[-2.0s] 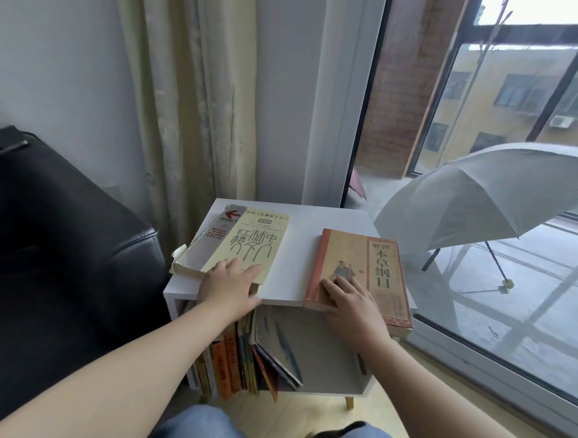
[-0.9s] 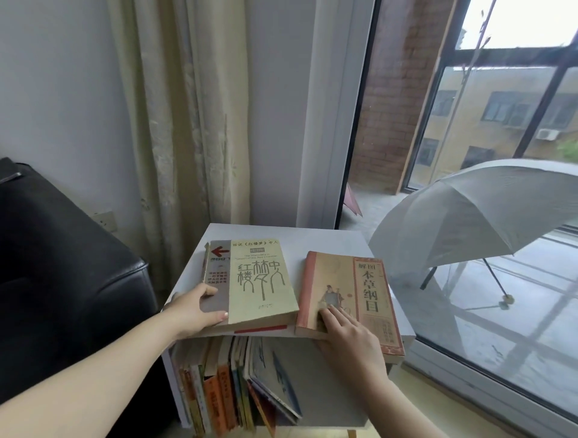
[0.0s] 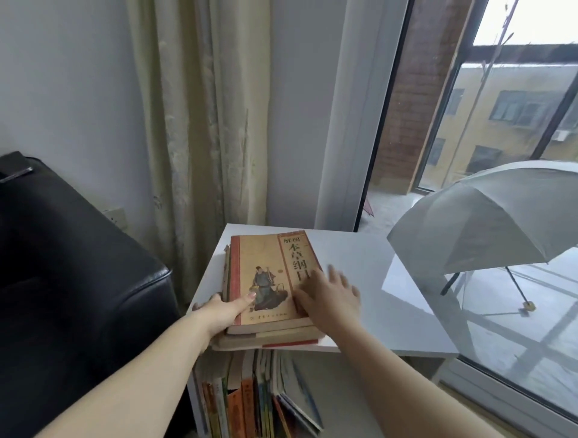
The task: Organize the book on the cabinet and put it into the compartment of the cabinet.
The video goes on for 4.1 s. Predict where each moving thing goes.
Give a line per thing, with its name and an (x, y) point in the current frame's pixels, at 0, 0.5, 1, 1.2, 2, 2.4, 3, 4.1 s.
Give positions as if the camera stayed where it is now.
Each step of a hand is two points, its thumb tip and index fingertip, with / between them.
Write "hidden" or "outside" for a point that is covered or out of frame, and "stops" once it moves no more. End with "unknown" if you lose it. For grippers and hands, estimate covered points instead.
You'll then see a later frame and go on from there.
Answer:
pale yellow book with red arrow: (266, 338) (267, 349) (269, 208) (331, 132) (315, 216) (346, 304) (314, 394) (305, 416)
tan book with red spine: (273, 280) (276, 288) (311, 254) (325, 226) (315, 298) (350, 415) outside (357, 417)
left hand: (258, 287)/(227, 299) (260, 297)/(248, 311) (293, 293)/(270, 269) (288, 252)/(274, 226) (306, 311)/(281, 260) (328, 415)/(298, 341) outside/(310, 409) (335, 416)/(321, 424)
right hand: (289, 284)/(302, 272) (298, 306)/(310, 298) (326, 264)/(323, 262) (337, 238)/(355, 224) (335, 296)/(338, 260) (380, 411)/(369, 346) (346, 432)/(353, 384) outside/(334, 436)

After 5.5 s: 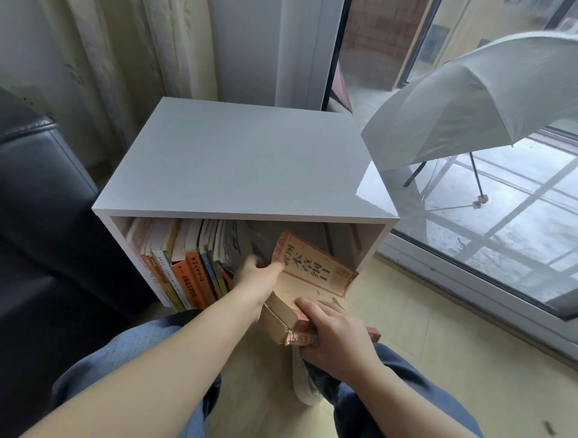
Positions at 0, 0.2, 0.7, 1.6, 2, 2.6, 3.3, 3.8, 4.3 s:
pale yellow book with red arrow: (274, 323) (271, 323) (285, 270) (251, 251) (248, 264) (249, 261) (253, 263) stops
tan book with red spine: (312, 291) (307, 295) (301, 260) (265, 246) (270, 251) (278, 258) (281, 258) stops
left hand: (283, 258)/(268, 257) (270, 257)/(232, 246) (254, 234)/(250, 223) (235, 275)/(242, 222) (233, 253)/(252, 211) (238, 257)/(233, 242) (211, 281)/(223, 271) (236, 267)/(236, 268) (218, 282)/(228, 288)
right hand: (298, 340)/(294, 300) (299, 350)/(290, 305) (298, 304)/(305, 271) (262, 260)/(268, 238) (249, 282)/(260, 253) (255, 297)/(269, 262) (285, 284)/(283, 253) (271, 284)/(283, 261) (274, 287)/(284, 268)

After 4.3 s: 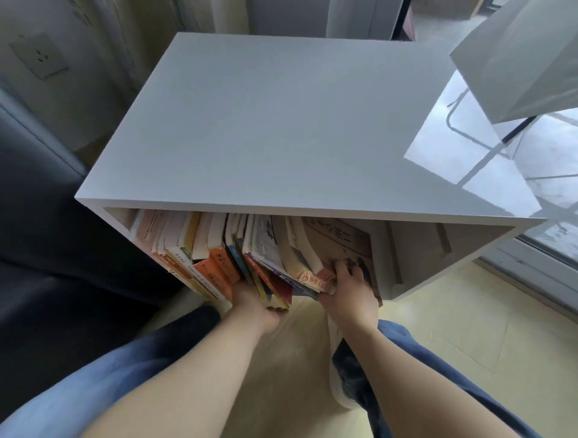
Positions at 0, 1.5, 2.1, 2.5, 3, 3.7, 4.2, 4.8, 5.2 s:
pale yellow book with red arrow: (292, 257) (287, 233) (306, 276) (273, 234) (281, 234) (302, 265) (302, 265) (300, 258) (351, 281)
tan book with red spine: (334, 251) (338, 252) (322, 252) (321, 249) (326, 248) (335, 254) (335, 254) (339, 248) (348, 245)
left hand: (251, 278)/(263, 283) (308, 272)/(319, 252) (288, 261)/(311, 242) (281, 268)/(289, 272) (285, 295)/(305, 259) (265, 299)/(274, 291) (244, 290)/(251, 286) (310, 268)/(324, 257) (333, 254)/(328, 250)
right hand: (318, 286)/(331, 262) (340, 273)/(337, 275) (334, 270)/(326, 278) (335, 262)/(329, 265) (333, 266)/(336, 266) (356, 299)/(354, 291) (324, 296)/(323, 290) (342, 283)/(340, 253) (388, 288)/(387, 263)

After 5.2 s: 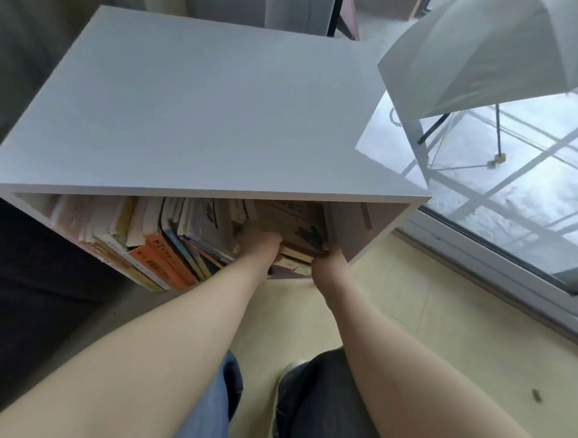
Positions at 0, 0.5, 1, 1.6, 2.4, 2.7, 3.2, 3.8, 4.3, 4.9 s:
tan book with red spine: (289, 228) (300, 229) (282, 281) (223, 144) (212, 136) (192, 98) (211, 116) (262, 200) (274, 290) (280, 235)
left hand: (276, 236)/(272, 233) (283, 220)/(286, 234) (255, 209)/(252, 221) (165, 96)/(169, 37) (193, 122)/(200, 123) (121, 99)/(152, 109) (204, 153)/(170, 117) (184, 188)/(196, 193) (220, 305)/(216, 284) (244, 229)/(242, 240)
right hand: (323, 264)/(324, 242) (321, 263)/(325, 246) (296, 249)/(313, 237) (302, 127)/(276, 160) (321, 167)/(306, 164) (315, 163)/(301, 169) (283, 157)/(292, 158) (361, 230)/(360, 215) (354, 256)/(371, 230) (350, 249)/(344, 251)

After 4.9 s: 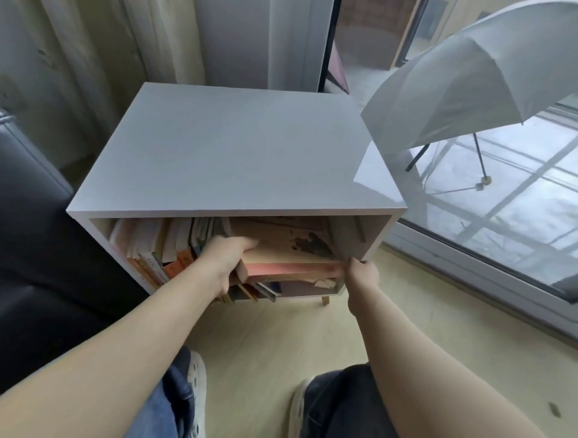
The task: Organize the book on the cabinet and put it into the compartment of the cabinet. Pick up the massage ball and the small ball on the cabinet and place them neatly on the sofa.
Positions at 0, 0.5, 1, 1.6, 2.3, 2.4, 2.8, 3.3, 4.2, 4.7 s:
tan book with red spine: (287, 248) (305, 249) (298, 250) (298, 250) (296, 249) (298, 248) (298, 254) (298, 254) hidden hidden
left hand: (258, 242)/(256, 253) (280, 231)/(281, 243) (281, 240)/(275, 242) (283, 242)/(264, 243) (277, 254)/(276, 262) (282, 258)/(280, 253) (281, 275)/(286, 267) (323, 126)/(329, 118) outside unknown
right hand: (349, 260)/(344, 263) (357, 259)/(348, 270) (338, 256)/(336, 265) (329, 259)/(328, 266) (328, 260)/(328, 265) (329, 260)/(331, 264) (324, 280)/(322, 280) (367, 139)/(364, 136) (548, 19)/(543, 2) unknown

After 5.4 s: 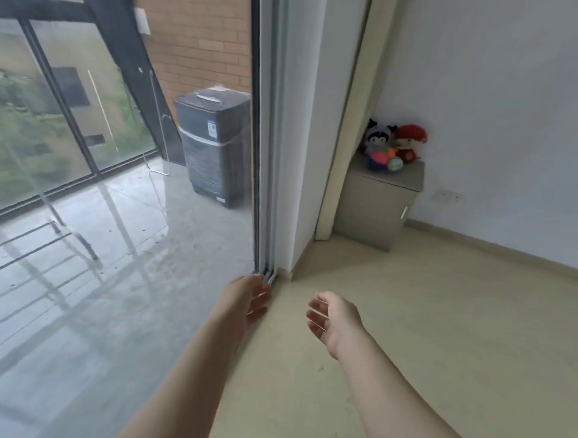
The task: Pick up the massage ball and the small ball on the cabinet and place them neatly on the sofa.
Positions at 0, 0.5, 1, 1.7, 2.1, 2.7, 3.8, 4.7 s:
clear glass dish: hidden hidden (386, 172) (386, 172) (391, 172) (386, 173) (469, 282) outside
pink and blue spiky ball: (378, 161) (378, 161) (378, 161) (378, 161) (378, 161) (380, 159) (518, 279) hidden
green and orange spiky ball: (388, 153) (388, 153) (388, 153) (388, 153) (388, 153) (388, 153) (479, 235) hidden
small light blue ball: (395, 163) (395, 163) (395, 163) (395, 163) (395, 163) (397, 166) (481, 257) outside
left hand: (261, 282)/(265, 281) (343, 213)/(344, 214) (378, 170)/(379, 170) (389, 154)/(391, 152) (387, 171)/(389, 169) (386, 173)/(386, 170) (520, 296)/(518, 289) outside
right hand: (316, 298)/(314, 298) (378, 228)/(377, 226) (405, 179)/(404, 177) (411, 158)/(411, 157) (406, 168)/(406, 167) (400, 170)/(399, 167) (459, 252)/(464, 250) outside

